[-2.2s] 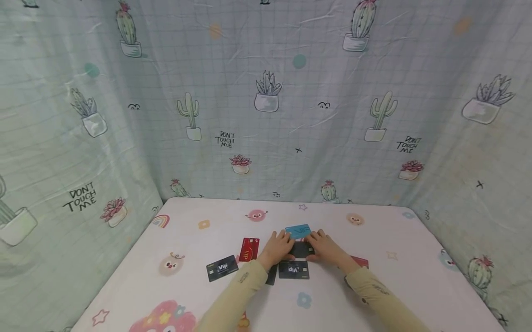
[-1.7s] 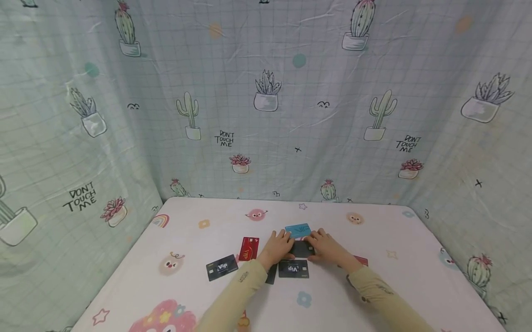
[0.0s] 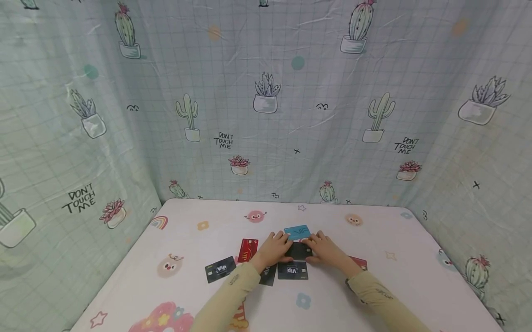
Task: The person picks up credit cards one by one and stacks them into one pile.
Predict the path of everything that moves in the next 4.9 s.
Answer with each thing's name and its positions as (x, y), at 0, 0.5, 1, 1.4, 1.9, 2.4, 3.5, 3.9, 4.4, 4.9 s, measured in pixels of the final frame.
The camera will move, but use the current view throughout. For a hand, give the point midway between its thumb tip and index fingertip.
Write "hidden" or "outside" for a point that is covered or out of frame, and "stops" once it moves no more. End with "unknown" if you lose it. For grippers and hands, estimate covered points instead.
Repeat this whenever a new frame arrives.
plain black card: (299, 251) (299, 251) (298, 253) (297, 256) (296, 260) (295, 262) (293, 268) stops
left hand: (292, 252) (291, 252) (291, 255) (289, 258) (287, 262) (285, 265) (282, 271) stops
right hand: (302, 252) (303, 253) (302, 255) (302, 258) (301, 261) (300, 264) (299, 269) stops

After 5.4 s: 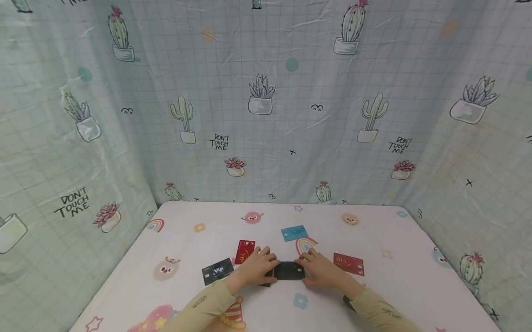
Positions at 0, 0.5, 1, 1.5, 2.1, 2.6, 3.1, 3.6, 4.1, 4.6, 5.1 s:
left hand: (278, 273) (278, 273) (278, 273) (278, 273) (278, 273) (278, 269) (278, 258) (282, 245) (288, 236) (288, 232) (287, 238)

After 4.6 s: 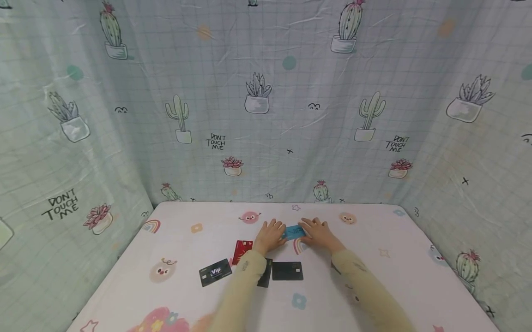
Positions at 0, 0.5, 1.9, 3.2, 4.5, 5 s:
light blue VIP card: (293, 231) (293, 232) (293, 237) (291, 238) (290, 245) (289, 249)
left hand: (285, 232) (285, 238) (286, 238) (284, 239) (282, 248) (281, 250)
right hand: (296, 231) (295, 233) (294, 238) (292, 239) (293, 247) (293, 250)

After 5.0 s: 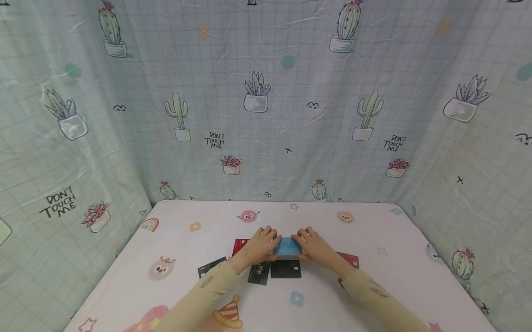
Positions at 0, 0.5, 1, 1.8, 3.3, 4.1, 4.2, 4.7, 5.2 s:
light blue VIP card: (288, 246) (287, 250) (287, 255) (285, 264) (286, 269) stops
left hand: (279, 248) (278, 252) (276, 257) (273, 265) (273, 271) stops
right hand: (291, 248) (292, 251) (294, 255) (291, 264) (290, 269) stops

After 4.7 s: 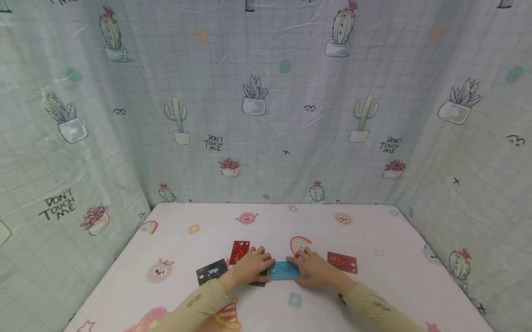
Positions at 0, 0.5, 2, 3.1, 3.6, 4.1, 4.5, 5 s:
left hand: (272, 273) (272, 272) (279, 271) (315, 261) (327, 256) (331, 250) (335, 256) (337, 263)
right hand: (289, 271) (289, 271) (303, 271) (325, 266) (338, 259) (340, 256) (341, 260) (343, 262)

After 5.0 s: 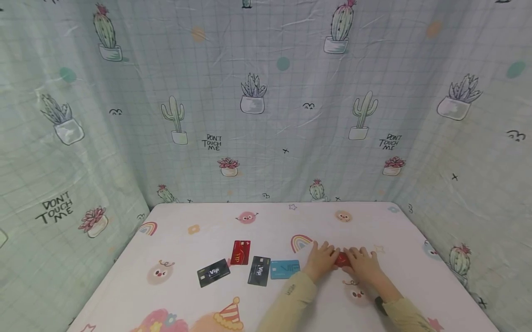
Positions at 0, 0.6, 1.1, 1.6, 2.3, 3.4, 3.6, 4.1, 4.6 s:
red VIP card: (343, 259) (343, 259) (343, 260) (344, 259) (343, 259) (339, 263) (335, 263) (329, 266) (323, 268)
left hand: (338, 261) (338, 259) (337, 260) (337, 260) (336, 260) (332, 262) (329, 262) (322, 266) (314, 270)
right hand: (344, 260) (343, 262) (343, 262) (345, 262) (344, 260) (338, 262) (334, 263) (329, 266) (323, 270)

